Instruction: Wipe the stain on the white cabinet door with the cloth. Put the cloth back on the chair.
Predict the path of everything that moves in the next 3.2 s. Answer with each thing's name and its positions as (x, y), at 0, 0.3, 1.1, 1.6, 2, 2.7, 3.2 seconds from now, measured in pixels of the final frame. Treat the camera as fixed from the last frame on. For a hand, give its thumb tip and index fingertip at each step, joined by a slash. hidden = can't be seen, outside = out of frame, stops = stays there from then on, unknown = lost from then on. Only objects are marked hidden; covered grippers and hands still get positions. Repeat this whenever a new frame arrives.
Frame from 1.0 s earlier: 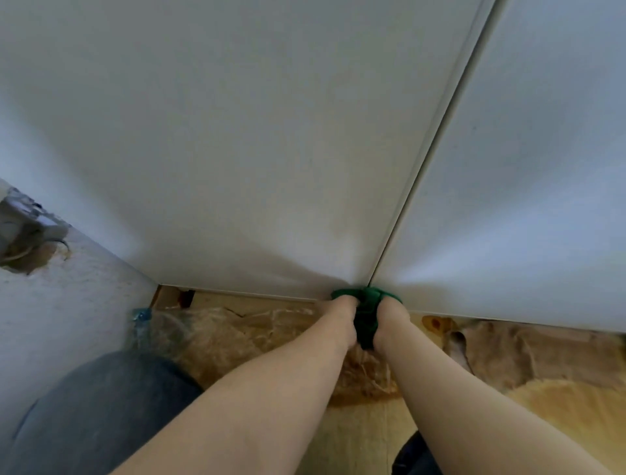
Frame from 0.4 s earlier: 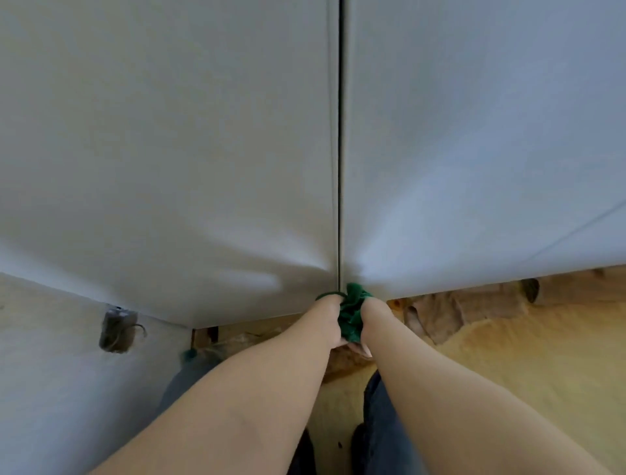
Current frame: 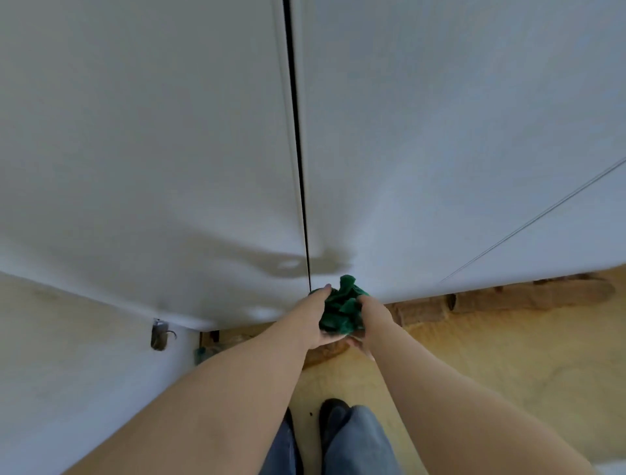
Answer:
green cloth: (342, 308) (364, 275) outside outside outside outside outside
left hand: (337, 291)/(335, 306) (346, 255)/(334, 271) outside outside outside outside outside
right hand: (352, 302)/(348, 309) (362, 268)/(367, 274) outside outside outside outside outside

